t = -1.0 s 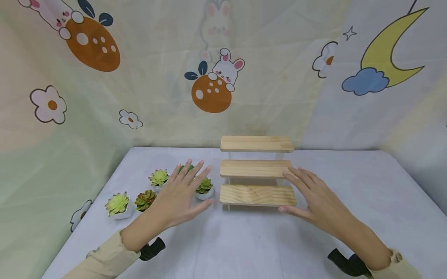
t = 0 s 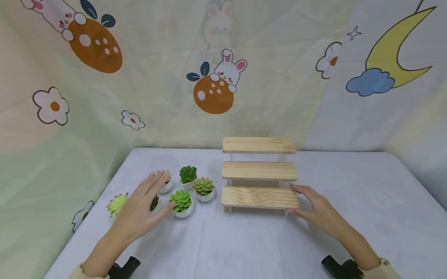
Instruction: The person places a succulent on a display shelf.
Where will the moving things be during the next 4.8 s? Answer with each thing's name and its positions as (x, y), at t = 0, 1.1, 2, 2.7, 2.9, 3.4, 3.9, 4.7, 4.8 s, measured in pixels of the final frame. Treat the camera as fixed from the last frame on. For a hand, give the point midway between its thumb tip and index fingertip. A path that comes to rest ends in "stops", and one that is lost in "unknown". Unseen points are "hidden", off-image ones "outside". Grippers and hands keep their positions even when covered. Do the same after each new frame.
pale green succulent in square white pot: (119, 207) (119, 207) (119, 207) (121, 207) (121, 207) (122, 206) (121, 198) (146, 179) (154, 178)
left hand: (172, 190) (117, 202) (114, 207) (117, 210) (117, 210) (118, 210) (117, 202) (142, 183) (149, 182)

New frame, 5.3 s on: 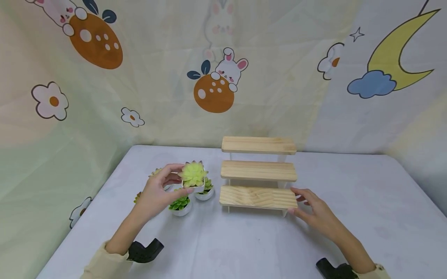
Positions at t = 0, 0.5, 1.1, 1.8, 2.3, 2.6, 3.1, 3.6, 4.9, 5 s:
pale green succulent in square white pot: (193, 177) (229, 180) (258, 185) (274, 190) stops
left hand: (190, 180) (226, 183) (255, 187) (272, 193) (275, 193) (274, 192) (274, 194) (256, 191) (163, 185) (160, 187)

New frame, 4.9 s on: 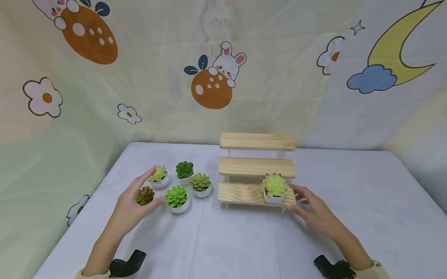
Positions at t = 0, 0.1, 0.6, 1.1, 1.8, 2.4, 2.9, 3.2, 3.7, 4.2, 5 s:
red-brown succulent in round white pot: (145, 198) (145, 198) (145, 198) (145, 198) (145, 198) (144, 200) (143, 199) (143, 198) (140, 192) (146, 184) (198, 182)
left hand: (160, 183) (157, 185) (143, 190) (138, 193) (143, 199) (143, 202) (144, 201) (143, 199) (140, 193) (147, 186) (197, 185)

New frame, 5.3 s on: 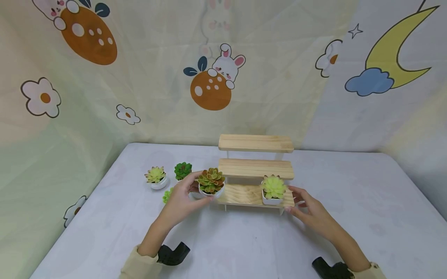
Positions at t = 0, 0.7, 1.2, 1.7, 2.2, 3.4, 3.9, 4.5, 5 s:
red-brown succulent in round white pot: (211, 184) (236, 188) (241, 189) stops
left hand: (212, 186) (236, 190) (240, 193) (240, 192) (239, 191) (229, 190) (203, 185) (177, 192) (173, 198)

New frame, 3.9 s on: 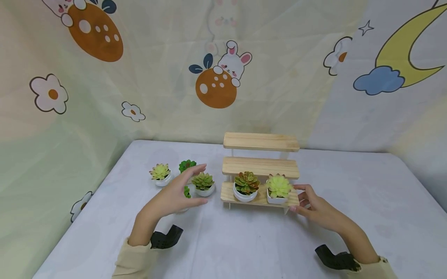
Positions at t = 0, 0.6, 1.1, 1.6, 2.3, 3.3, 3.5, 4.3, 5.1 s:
bright green succulent in round white pot: (184, 195) (184, 195) (184, 195) (184, 195) (179, 197) (178, 190) (180, 189) (200, 175) (249, 155)
left hand: (207, 183) (181, 189) (178, 195) (183, 198) (183, 197) (181, 190) (183, 187) (201, 175) (251, 154)

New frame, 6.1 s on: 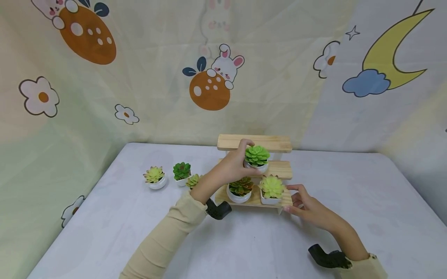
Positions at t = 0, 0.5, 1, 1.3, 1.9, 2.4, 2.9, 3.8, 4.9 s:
bright green succulent in round white pot: (257, 159) (260, 159) (266, 159) (268, 159) stops
left hand: (261, 158) (261, 158) (268, 158) (270, 158) (272, 157) (256, 154) (224, 159) (189, 178) (198, 181)

